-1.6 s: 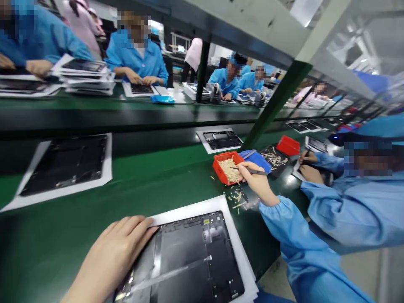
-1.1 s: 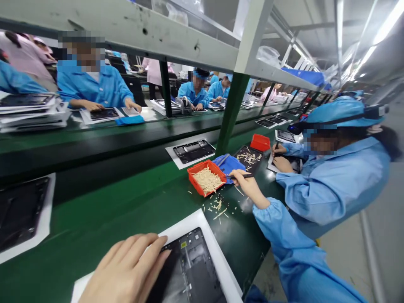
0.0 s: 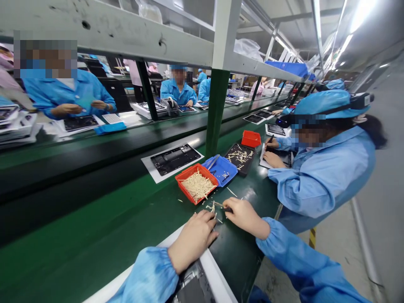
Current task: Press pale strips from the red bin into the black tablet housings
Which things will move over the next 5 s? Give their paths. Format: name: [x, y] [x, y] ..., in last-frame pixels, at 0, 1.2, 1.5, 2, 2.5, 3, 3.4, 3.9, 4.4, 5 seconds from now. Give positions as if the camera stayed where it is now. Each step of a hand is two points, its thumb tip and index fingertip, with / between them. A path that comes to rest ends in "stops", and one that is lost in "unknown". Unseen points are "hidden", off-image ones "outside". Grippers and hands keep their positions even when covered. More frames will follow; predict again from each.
black tweezers: [227, 209] [217, 189] [209, 185] [215, 184] [211, 190] [211, 190] [209, 195] [207, 198] [212, 188] [207, 203]
small pale-backed strip: [218, 205] [205, 194] [196, 189] [198, 188] [198, 188] [198, 188] [200, 190] [199, 190] [203, 193] [196, 194]
left hand: [218, 233]/[220, 225] [203, 191]/[203, 201] [196, 187]/[196, 194] [196, 195]/[200, 191] [197, 193]/[200, 194] [195, 193]/[199, 187] [197, 195]/[201, 189] [199, 195]/[202, 195] [201, 200]/[201, 206] [199, 195]/[197, 202]
right hand: [227, 210]/[224, 210] [209, 192]/[210, 196] [198, 190]/[201, 196] [199, 187]/[199, 193] [201, 190]/[200, 195] [200, 190]/[203, 196] [203, 194]/[202, 199] [206, 198]/[204, 203] [203, 188]/[206, 195] [201, 197]/[197, 200]

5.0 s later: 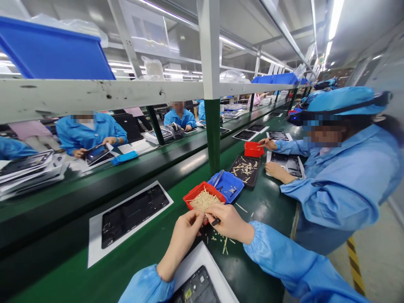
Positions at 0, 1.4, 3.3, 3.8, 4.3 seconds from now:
black tweezers: [216, 221] [201, 250] [209, 225] [215, 214] [194, 262]
black tablet housing on white sheet: [134, 215] [134, 215] hidden outside outside
small pale-backed strip: [205, 214] [173, 279] [189, 244] hidden hidden
left hand: [206, 214]/[206, 222] outside/[165, 278] unknown
right hand: [209, 216]/[206, 219] [179, 254]/[185, 261] [196, 223]/[195, 228] [216, 206]/[215, 209] [175, 276]/[184, 279]

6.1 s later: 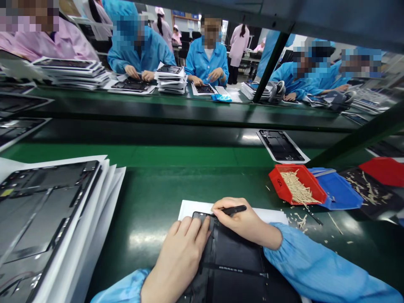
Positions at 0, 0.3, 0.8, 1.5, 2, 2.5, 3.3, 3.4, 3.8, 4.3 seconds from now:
black tweezers: [230, 210] [231, 214] [237, 216] [242, 213] [241, 209] [240, 209] [238, 229] [238, 232] [242, 218] [241, 224]
right hand: [216, 210]/[212, 214] [216, 213]/[212, 216] [222, 211]/[221, 219] [226, 211]/[222, 214] [226, 209]/[222, 212] [227, 208]/[223, 213] [227, 222]/[219, 222] [226, 223]/[219, 224] [227, 215]/[224, 219] [227, 218]/[224, 221]

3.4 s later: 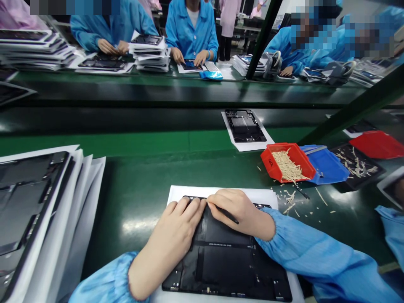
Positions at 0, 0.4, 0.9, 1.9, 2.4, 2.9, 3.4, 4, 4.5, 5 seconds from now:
black tweezers: [225, 213] [229, 199] [229, 205] [232, 199] [231, 203] [229, 202] [226, 197] [230, 201] [231, 201] [236, 196]
right hand: [213, 205]/[206, 207] [215, 197]/[212, 202] [215, 201]/[211, 203] [217, 198]/[213, 202] [215, 202]/[212, 203] [212, 203]/[210, 204] [210, 199]/[209, 202] [214, 201]/[212, 204] [214, 200]/[212, 203] [219, 196]/[217, 200]

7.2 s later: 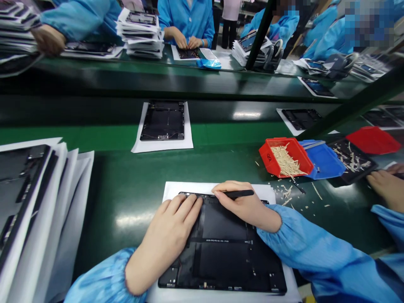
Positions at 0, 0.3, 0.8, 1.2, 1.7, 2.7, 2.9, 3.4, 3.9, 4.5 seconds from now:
black tweezers: [236, 194] [234, 196] [238, 192] [231, 193] [229, 186] [231, 193] [235, 192] [236, 188] [234, 189] [233, 206]
right hand: [218, 193]/[213, 195] [214, 194]/[209, 198] [217, 190]/[217, 199] [214, 192]/[209, 193] [212, 186]/[210, 188] [215, 192]/[211, 197] [219, 191]/[217, 198] [219, 188]/[216, 193] [221, 189]/[216, 194] [220, 201]/[213, 201]

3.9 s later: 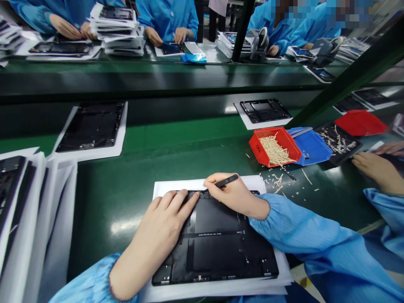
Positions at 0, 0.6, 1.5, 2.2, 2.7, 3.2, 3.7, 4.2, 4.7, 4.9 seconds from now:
black tweezers: [223, 183] [221, 200] [227, 193] [226, 193] [228, 191] [222, 194] [218, 198] [220, 196] [209, 195] [210, 190]
left hand: [179, 211]/[197, 193] [183, 210]/[198, 193] [183, 211]/[194, 192] [182, 210]/[193, 193] [180, 207]/[189, 188] [181, 208]/[188, 190] [180, 208]/[189, 191] [184, 204]/[188, 190] [184, 197]/[189, 191] [184, 198]/[189, 192]
right hand: [209, 184]/[205, 189] [208, 197]/[201, 197] [209, 192]/[208, 196] [211, 190]/[210, 195] [208, 191]/[206, 195] [203, 195]/[199, 197] [201, 198]/[193, 197] [202, 195]/[198, 198] [194, 194]/[190, 197] [195, 191]/[192, 195]

